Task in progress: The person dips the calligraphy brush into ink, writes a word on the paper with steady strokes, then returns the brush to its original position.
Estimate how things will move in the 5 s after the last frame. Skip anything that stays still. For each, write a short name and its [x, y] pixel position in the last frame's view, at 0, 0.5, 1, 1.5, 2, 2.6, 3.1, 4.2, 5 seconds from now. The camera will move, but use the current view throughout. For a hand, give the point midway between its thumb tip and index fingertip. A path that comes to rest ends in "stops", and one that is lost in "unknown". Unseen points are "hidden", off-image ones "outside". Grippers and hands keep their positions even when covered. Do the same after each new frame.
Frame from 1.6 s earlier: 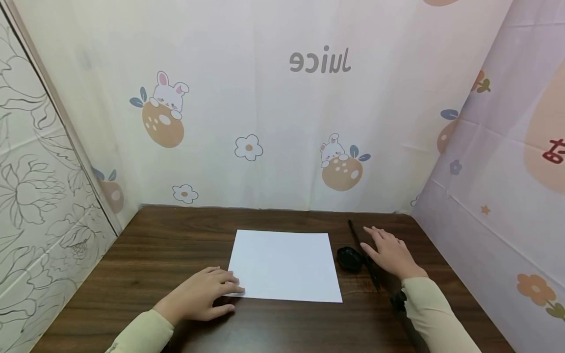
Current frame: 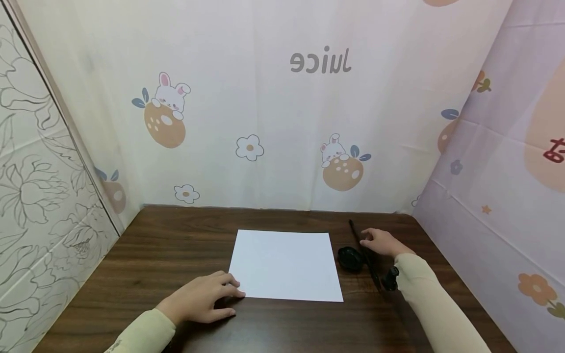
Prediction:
black calligraphy brush: [365, 254] [364, 253] [365, 253] [367, 246] [366, 230] [370, 215] [369, 214] [365, 219] [373, 215]
right hand: [372, 239] [369, 242] [370, 242] [373, 233] [374, 218] [380, 204] [379, 205] [374, 212] [386, 207]

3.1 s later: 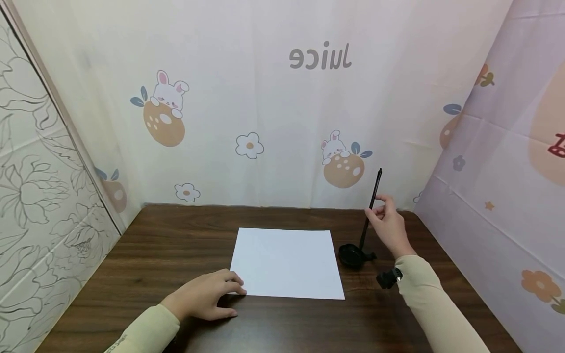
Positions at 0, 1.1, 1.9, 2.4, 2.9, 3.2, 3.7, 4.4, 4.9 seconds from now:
black calligraphy brush: [370, 212] [366, 217] [375, 213] [380, 215] [382, 220] [384, 219] [388, 217] [394, 215] [391, 208]
right hand: [380, 202] [376, 209] [387, 205] [394, 207] [399, 211] [402, 211] [405, 211] [411, 209] [405, 201]

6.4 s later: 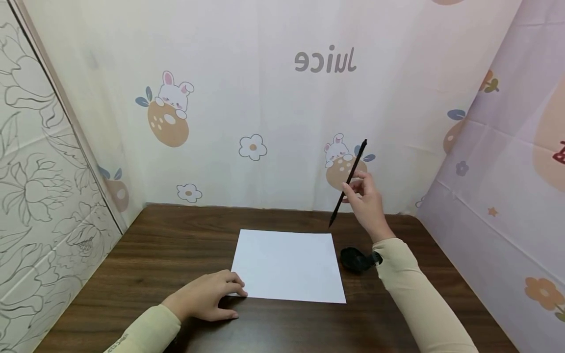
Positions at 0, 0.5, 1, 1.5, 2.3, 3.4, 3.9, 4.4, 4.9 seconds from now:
black calligraphy brush: [348, 183] [325, 186] [302, 189] [280, 197] [259, 205] [249, 213] [249, 215] [247, 217] [246, 219]
right hand: [356, 182] [332, 185] [309, 188] [286, 194] [264, 204] [255, 212] [254, 214] stops

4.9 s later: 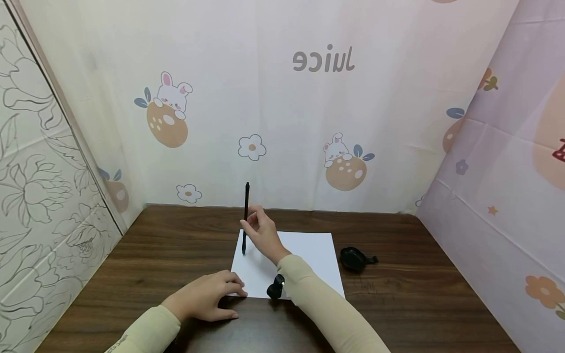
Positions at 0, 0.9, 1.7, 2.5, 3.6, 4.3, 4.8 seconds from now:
black calligraphy brush: [245, 219] [243, 222] [246, 216] [254, 209] [254, 213] [254, 216] [254, 218]
right hand: [251, 218] [249, 222] [252, 216] [259, 209] [259, 212] stops

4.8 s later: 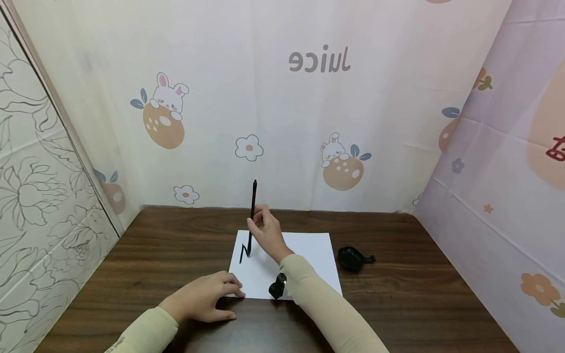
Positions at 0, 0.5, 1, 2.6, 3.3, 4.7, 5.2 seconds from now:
black calligraphy brush: [252, 219] [252, 220] [252, 220] [253, 217] [253, 217] [256, 213] [259, 209]

